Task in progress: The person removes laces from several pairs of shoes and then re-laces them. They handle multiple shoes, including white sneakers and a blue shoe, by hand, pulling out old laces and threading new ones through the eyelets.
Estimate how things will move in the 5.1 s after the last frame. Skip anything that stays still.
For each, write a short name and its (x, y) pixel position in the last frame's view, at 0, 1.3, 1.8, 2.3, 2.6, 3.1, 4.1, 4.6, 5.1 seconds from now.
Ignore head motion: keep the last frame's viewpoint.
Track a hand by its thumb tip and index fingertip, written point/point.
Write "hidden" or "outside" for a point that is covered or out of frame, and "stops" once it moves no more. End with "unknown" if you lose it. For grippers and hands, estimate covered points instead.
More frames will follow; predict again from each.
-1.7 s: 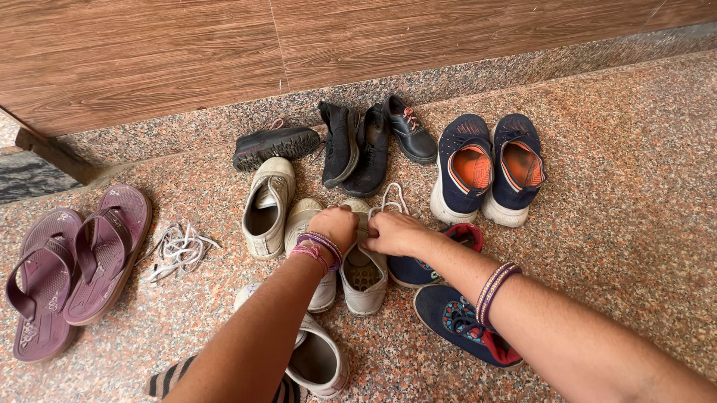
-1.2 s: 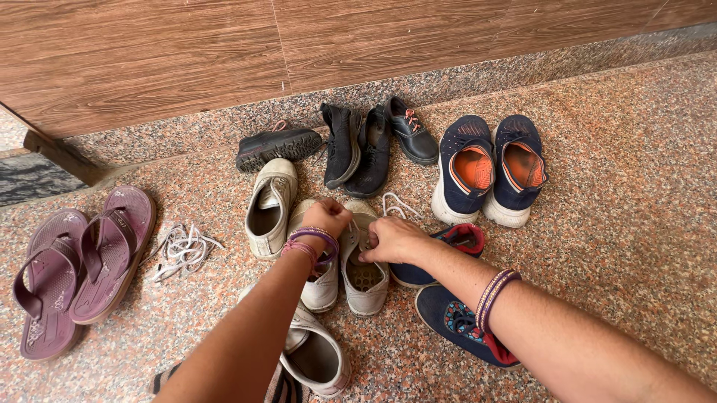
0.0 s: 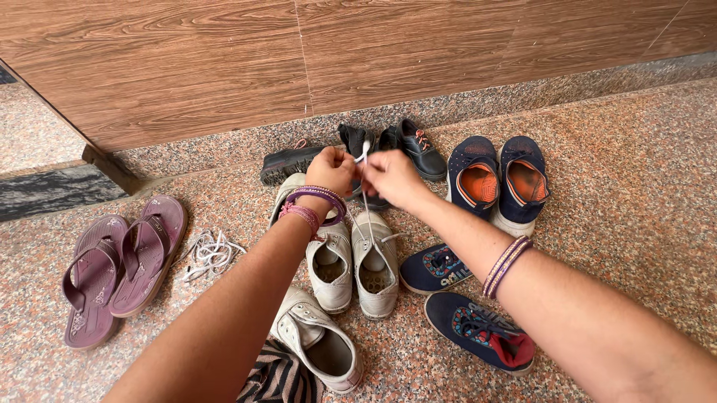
white shoelace: (363, 160) (361, 181) (298, 210) (228, 249) (223, 243) (221, 247) (209, 255) stops
navy patterned shoe with red lining: (441, 266) (441, 266) (441, 266) (441, 266) (441, 266) (441, 266) (442, 269) (433, 253) (372, 271)
navy shoelace: (449, 262) (449, 262) (449, 262) (449, 262) (449, 262) hidden hidden (428, 248) (371, 259)
off-white canvas sneaker: (374, 264) (374, 264) (374, 264) (374, 264) (374, 264) (374, 264) (377, 264) (366, 262) (319, 272)
off-white canvas sneaker: (329, 260) (329, 260) (329, 260) (329, 260) (329, 260) (329, 260) (326, 248) (318, 248) (275, 247)
left hand: (350, 160)/(350, 162) (347, 188)/(351, 199) (287, 215)/(280, 217) (217, 233)/(219, 231) (228, 259)/(227, 240) (216, 235)/(217, 230) (360, 263)/(350, 250) (342, 248)/(336, 238) (295, 263)/(291, 257)
right hand: (364, 170)/(360, 181) (371, 184)/(368, 190) (325, 236)/(326, 226) (277, 239)/(276, 236) (265, 234)/(265, 232) (291, 222)/(293, 221) (447, 263)/(427, 246) (427, 260)/(430, 233) (378, 246)/(391, 250)

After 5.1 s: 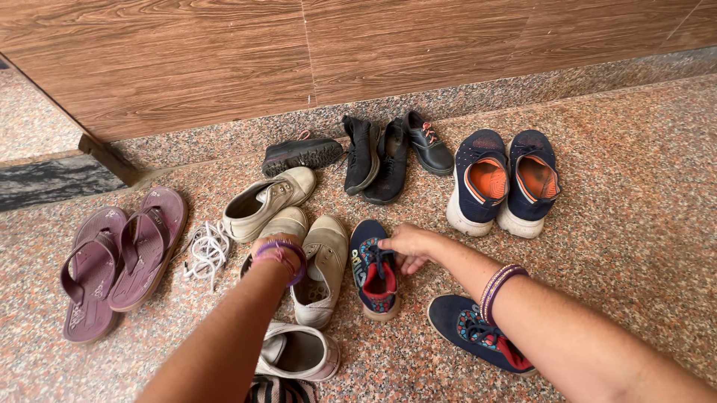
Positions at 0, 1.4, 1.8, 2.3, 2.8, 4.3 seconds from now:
navy shoelace: (373, 256) (374, 212) (374, 242) (372, 247) (351, 237) (373, 246)
off-white canvas sneaker: (276, 242) (269, 260) stops
left hand: (295, 258)/(292, 252) (362, 292)/(370, 255) (364, 272)/(370, 256) (366, 264)/(361, 255) (352, 190)/(354, 223) (362, 264)/(347, 255)
right hand: (381, 243)/(394, 247) (376, 176)/(377, 179) (397, 245)/(396, 248) (376, 269)/(379, 262) (371, 273)/(381, 263) (391, 264)/(395, 247)

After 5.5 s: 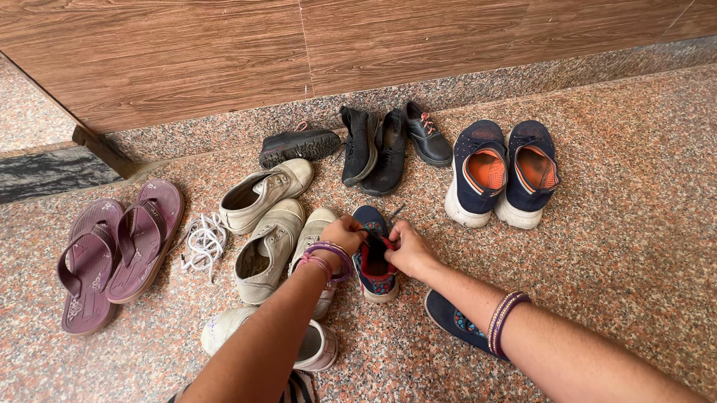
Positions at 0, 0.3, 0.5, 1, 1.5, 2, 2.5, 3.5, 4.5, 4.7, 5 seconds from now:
navy shoelace: (374, 231) (387, 226) (386, 219) (355, 229) (377, 236) (373, 235) (358, 238) (340, 215) (343, 214) (347, 218) (352, 226)
left hand: (365, 236)/(359, 232) (375, 251)/(375, 234) (374, 256)/(377, 240) (333, 222)/(331, 215) (369, 251)/(376, 231) (362, 245)/(363, 235) (342, 211)/(341, 197) (359, 253)/(353, 248) (355, 245)/(348, 242) stops
right hand: (388, 255)/(394, 239) (388, 257)/(390, 235) (386, 254)/(389, 235) (390, 255)/(393, 238) (391, 261)/(394, 237) (388, 260)/(392, 240) (392, 255)/(395, 232) (384, 237)/(390, 234) (372, 249)/(367, 237) (371, 235)/(383, 236) (398, 215)/(397, 220)

